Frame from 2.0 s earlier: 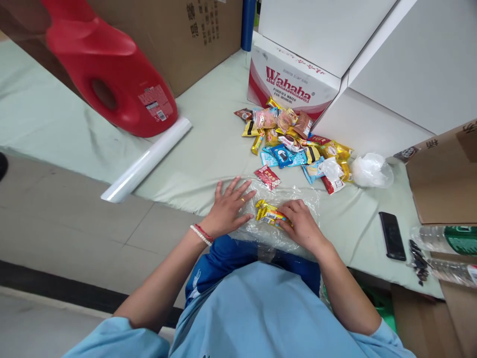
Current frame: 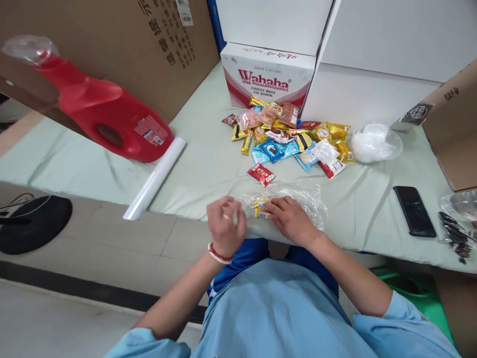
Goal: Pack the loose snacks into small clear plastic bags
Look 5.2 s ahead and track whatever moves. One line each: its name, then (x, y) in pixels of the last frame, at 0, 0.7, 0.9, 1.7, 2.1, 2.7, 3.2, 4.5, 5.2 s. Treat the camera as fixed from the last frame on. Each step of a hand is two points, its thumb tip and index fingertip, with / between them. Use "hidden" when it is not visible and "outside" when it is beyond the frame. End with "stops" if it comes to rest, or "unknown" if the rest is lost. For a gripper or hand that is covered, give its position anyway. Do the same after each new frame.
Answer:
yellow snack bars: (262, 208) (277, 214) (277, 213) (276, 203) (276, 203) (269, 207) (267, 205) (266, 207) (272, 207)
clear plastic bag: (283, 207) (287, 211) (287, 208) (283, 208) (281, 208) (274, 206) (270, 204) (268, 205) (276, 208)
left hand: (241, 209)/(243, 202) (268, 216)/(278, 207) (270, 215)/(279, 206) (255, 203)/(259, 199) (264, 200)/(267, 193) (265, 195)/(266, 192) (254, 189)/(258, 179) (252, 187)/(254, 192) (250, 205)/(249, 203)
right hand: (272, 216)/(261, 205) (269, 186)/(265, 187) (270, 176)/(274, 183) (269, 216)/(255, 204) (270, 216)/(254, 212) (274, 201)/(271, 201) (275, 201)/(272, 201) (274, 207)/(269, 205) (262, 220)/(256, 213)

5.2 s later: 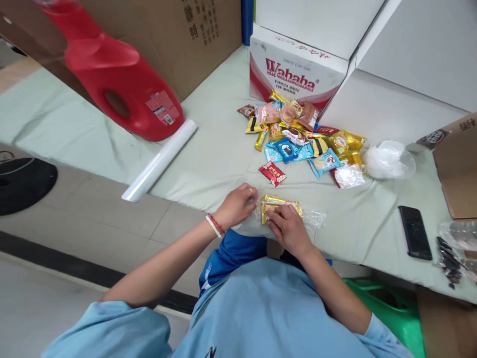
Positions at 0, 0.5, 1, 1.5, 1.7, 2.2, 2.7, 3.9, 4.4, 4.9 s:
yellow snack bars: (279, 209) (280, 208) (280, 207) (285, 209) (287, 211) (276, 201) (276, 205) (426, 178) (421, 164) (415, 149)
clear plastic bag: (285, 211) (285, 211) (288, 210) (288, 211) (294, 214) (279, 203) (276, 205) (426, 178) (421, 164) (415, 149)
left hand: (259, 205)/(258, 202) (262, 212)/(258, 191) (266, 202)/(265, 200) (279, 213)/(281, 211) (280, 213)/(283, 211) (281, 215)/(284, 215) (276, 205)/(272, 200) (267, 208)/(273, 200) unknown
right hand: (270, 222)/(264, 214) (276, 215)/(268, 213) (272, 220)/(265, 219) (297, 224)/(290, 216) (307, 222)/(314, 211) (289, 204)/(282, 203) (285, 207)/(279, 204) (439, 171)/(434, 174) unknown

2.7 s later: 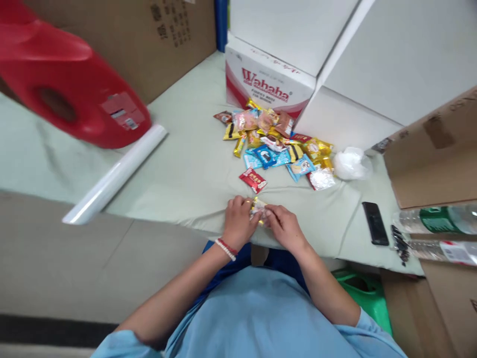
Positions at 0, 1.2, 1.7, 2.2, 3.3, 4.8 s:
yellow snack bars: (259, 211) (381, 177) (376, 166) (372, 155) stops
clear plastic bag: (259, 211) (381, 177) (376, 166) (372, 155) stops
clear plastic bag: (322, 179) (322, 179) (322, 179) (322, 179) (283, 202) (285, 211)
left hand: (259, 211)/(255, 207) (250, 215)/(256, 206) unknown
right hand: (268, 212)/(262, 210) (389, 171)/(386, 174) unknown

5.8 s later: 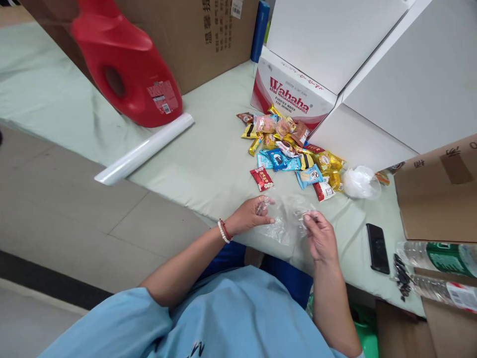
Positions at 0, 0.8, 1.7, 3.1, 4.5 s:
clear plastic bag: (285, 219) (282, 211) (285, 205) (290, 213) (284, 220)
left hand: (277, 217)/(272, 206) (255, 196)/(253, 189) (268, 200)/(266, 207) (281, 195)/(279, 195) (254, 218)/(256, 194)

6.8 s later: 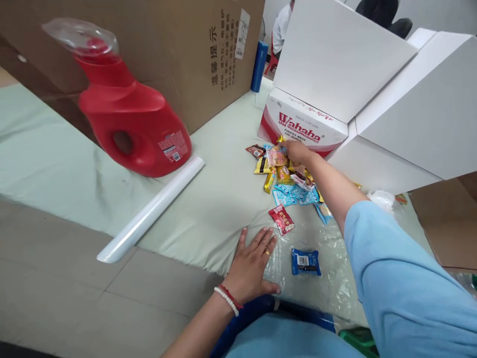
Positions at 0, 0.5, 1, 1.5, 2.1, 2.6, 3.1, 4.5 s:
yellow packet with black stripe: (324, 191) (324, 191) (324, 191) (324, 191) (317, 196) (331, 235) (331, 263) (316, 268)
light blue snack packet: (323, 212) (323, 212) (323, 212) (323, 212) (323, 212) (328, 254) (330, 239) (330, 239)
pink cracker packet: hidden (295, 189) (285, 198) (272, 202) stops
chocolate biscuit packet: (301, 181) (310, 192) (306, 195) (303, 198) stops

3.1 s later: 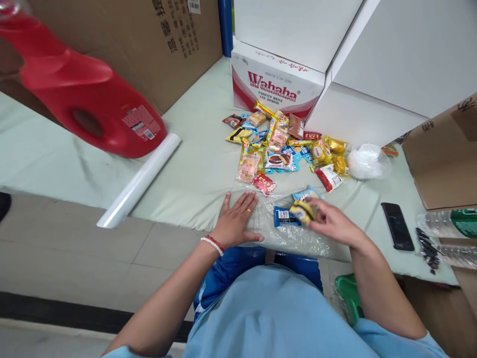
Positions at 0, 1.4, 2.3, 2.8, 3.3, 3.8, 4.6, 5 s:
clear plastic bag: (287, 229) (287, 229) (287, 229) (287, 229) (287, 229) (295, 227) (288, 216) (283, 206)
yellow packet with black stripe: (303, 211) (289, 216) (292, 219) (288, 217) stops
light blue snack packet: (305, 195) (305, 195) (305, 195) (305, 195) (305, 195) (325, 186) (329, 190) (329, 190)
right hand: (310, 223)/(306, 209) (290, 224)/(285, 204) (288, 228)/(287, 210) (294, 225)/(285, 208) (300, 225)/(298, 200) (324, 194)/(322, 183) (329, 227)/(320, 227) (314, 192)/(310, 186)

